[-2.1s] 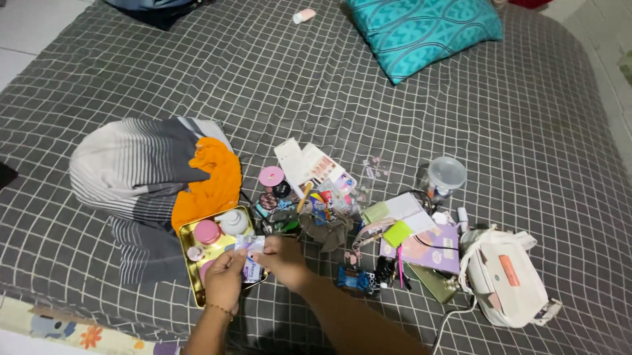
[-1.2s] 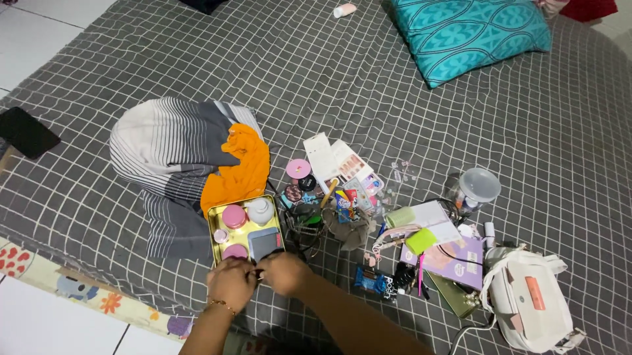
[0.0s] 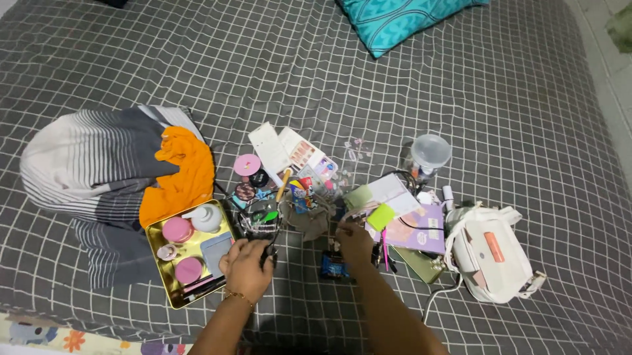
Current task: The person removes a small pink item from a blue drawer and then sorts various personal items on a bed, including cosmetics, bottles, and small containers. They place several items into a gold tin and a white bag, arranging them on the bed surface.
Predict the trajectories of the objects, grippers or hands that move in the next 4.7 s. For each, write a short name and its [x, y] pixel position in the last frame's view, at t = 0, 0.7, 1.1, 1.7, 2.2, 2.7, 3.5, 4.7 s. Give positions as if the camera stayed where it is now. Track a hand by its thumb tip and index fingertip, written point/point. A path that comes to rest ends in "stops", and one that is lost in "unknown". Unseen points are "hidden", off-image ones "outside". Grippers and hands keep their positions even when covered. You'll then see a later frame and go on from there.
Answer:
round pink hand mirror: [247, 165] [247, 165] [241, 160] [265, 165] [228, 241] [147, 233] hidden [175, 272]
left hand: [269, 260]/[269, 242] [252, 263]/[246, 237] [249, 259]/[242, 226] [250, 262]/[245, 228] [217, 248]/[219, 242] [140, 247]/[140, 241] [175, 246]/[178, 240] [270, 267]/[274, 259]
right hand: [339, 231]/[340, 225] [284, 205]/[279, 203] [256, 181]/[232, 170] [273, 174]/[271, 177] [251, 239]/[249, 237] [237, 255]/[235, 245] [262, 259]/[261, 249] [348, 246]/[350, 244]

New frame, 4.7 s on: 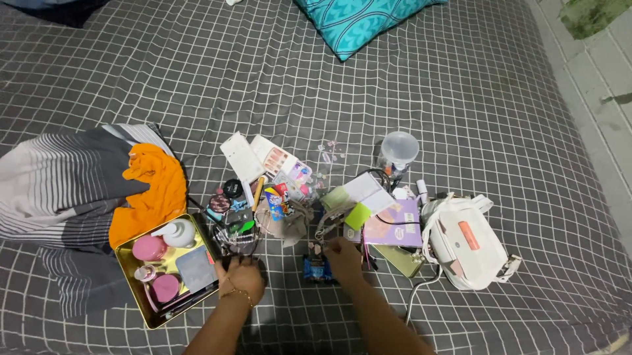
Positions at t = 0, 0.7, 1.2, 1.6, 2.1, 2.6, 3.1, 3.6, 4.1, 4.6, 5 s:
black-framed eyeglasses: [237, 232] [257, 264] [267, 261] [294, 228] [330, 208] [321, 201] [271, 221] [268, 216] [261, 235] [258, 246] [253, 255]
left hand: [248, 279]/[253, 270] [276, 290]/[284, 279] [263, 284]/[268, 271] [239, 274]/[231, 245] [264, 282]/[270, 249] [253, 257]/[251, 245] [238, 262]/[234, 247] [241, 269]/[231, 245] [258, 262]/[241, 235] [240, 247]/[237, 234] [259, 262]/[234, 242]
right hand: [326, 249]/[328, 247] [271, 285]/[257, 264] [276, 259]/[270, 253] [300, 241]/[298, 235] [321, 229]/[327, 239] [317, 231]/[319, 225] [291, 234]/[276, 212] [278, 224]/[274, 210] [279, 246]/[268, 224] [258, 266]/[256, 242] [269, 284]/[265, 263]

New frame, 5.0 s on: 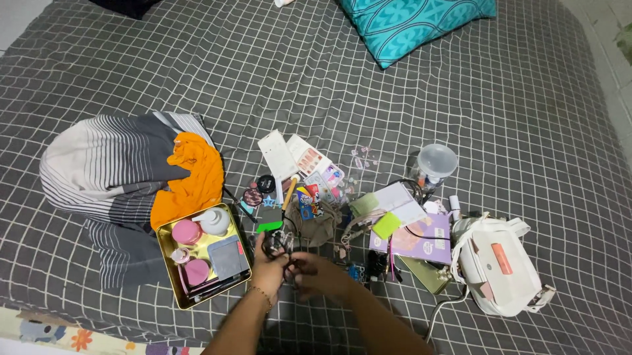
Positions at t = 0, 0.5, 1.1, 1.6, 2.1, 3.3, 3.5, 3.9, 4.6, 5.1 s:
black-framed eyeglasses: [280, 248] hidden hidden [288, 233] stops
thin brown makeup pencil: hidden hidden hidden hidden hidden [392, 242] [424, 247] [567, 310] [540, 320] [540, 320]
left hand: [286, 256]/[264, 233] [234, 261]/[230, 246] [173, 288]/[173, 277] [217, 267]/[209, 241] [200, 291]/[209, 287] [350, 270]/[352, 258] [373, 280]/[377, 266] [416, 273]/[418, 257] [426, 279]/[437, 260] [371, 264]/[373, 244]
right hand: [296, 278]/[292, 258] [272, 231]/[270, 219] [254, 215]/[256, 222] [268, 248]/[262, 248] [250, 279]/[237, 273] [384, 258]/[384, 256] [434, 260]/[428, 249] [567, 315]/[566, 312] [488, 264]/[495, 236] [458, 199]/[457, 189]

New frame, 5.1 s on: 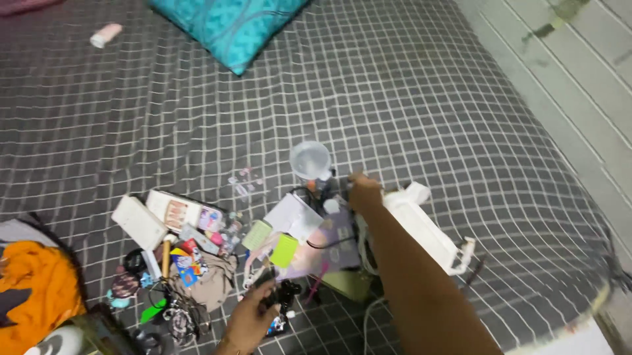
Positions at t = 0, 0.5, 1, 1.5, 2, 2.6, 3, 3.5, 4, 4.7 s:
bunch of cosmetic tubes and pens: hidden [347, 200] [342, 187] [327, 212] [341, 196] [173, 335] outside outside outside outside
left hand: [277, 307]/[274, 281] [244, 319]/[237, 298] [240, 322]/[235, 302] [242, 290]/[233, 269] [233, 313]/[224, 289] [101, 347]/[107, 308] outside outside outside outside
right hand: [356, 189]/[351, 179] [356, 200]/[356, 198] [343, 192]/[344, 191] [306, 193]/[331, 189] [336, 189]/[348, 189] outside/[119, 336] outside outside outside outside

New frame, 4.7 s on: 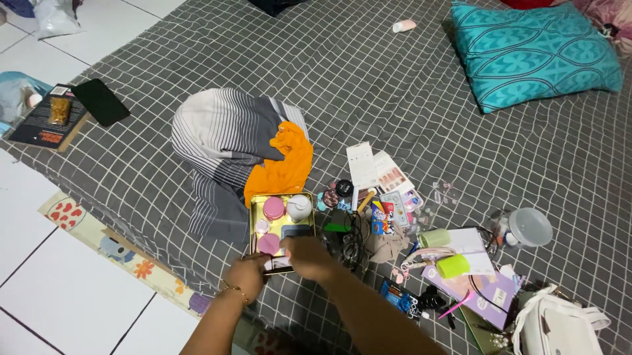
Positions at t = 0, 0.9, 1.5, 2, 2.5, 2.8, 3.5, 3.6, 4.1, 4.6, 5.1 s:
bunch of cosmetic tubes and pens: [280, 263] [274, 257] [270, 253] stops
lime green bottle: [452, 265] [452, 265] [452, 265] [447, 264] [394, 259] [391, 266] [385, 271] [390, 273] [380, 269] [383, 270] [383, 273]
purple notebook: [482, 290] [482, 290] [486, 292] [492, 288] [492, 288] [492, 288] [492, 288] [492, 288] [480, 263] [478, 248] [478, 248]
olive green wallet: [484, 330] [484, 330] [484, 330] [484, 330] [484, 330] [484, 330] [484, 330] [484, 330] [476, 308] [469, 287] [486, 294]
left hand: [265, 276]/[273, 260] [306, 253]/[308, 237] [348, 269]/[354, 255] [333, 271]/[341, 256] [382, 273]/[391, 236] [386, 279]/[387, 250] [382, 285]/[381, 258] [387, 287]/[386, 259] [377, 283]/[375, 255] [380, 284]/[377, 258] [381, 286]/[379, 261]
right hand: [298, 258]/[282, 249] [345, 253]/[340, 251] [454, 288]/[459, 280] [438, 272]/[457, 256] [407, 270]/[400, 248] [400, 260]/[396, 256] [484, 339]/[494, 352] [483, 337]/[489, 345] [469, 278]/[497, 275] [459, 296]/[478, 293] [478, 304]/[480, 300]

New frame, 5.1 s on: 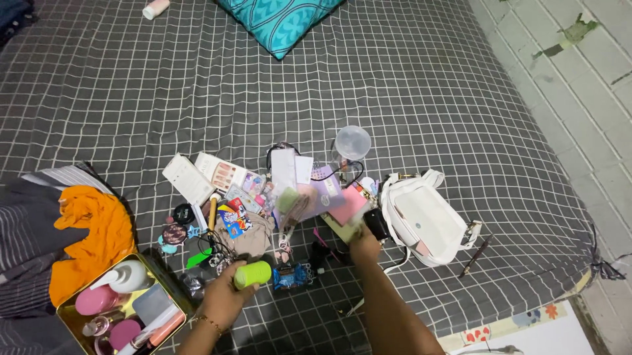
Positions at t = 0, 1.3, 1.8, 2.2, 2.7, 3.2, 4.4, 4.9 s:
white handbag: [424, 220] [424, 220] [424, 220] [424, 220] [424, 220] [424, 220] [387, 195] [261, 227]
lime green bottle: [253, 274] [243, 278] [249, 277] [249, 277] [249, 277] [270, 263] hidden [275, 268]
pink notepad: [347, 205] [329, 228] [324, 228] [320, 229] [321, 226] [304, 228] [267, 252] [228, 280]
olive green wallet: [345, 226] [347, 250] stops
left hand: [256, 287]/[246, 264] [247, 292]/[236, 268] [252, 291]/[241, 266] [252, 291]/[242, 267] [254, 289]/[240, 265] [278, 266]/[264, 240] [256, 258]/[260, 247] [217, 282]/[220, 268]
right hand: [358, 229]/[360, 222] [339, 263]/[334, 239] [322, 235]/[334, 223] [320, 240]/[327, 215] [333, 239]/[343, 225] [320, 238]/[323, 228] [416, 208]/[406, 197] [298, 201]/[291, 205]

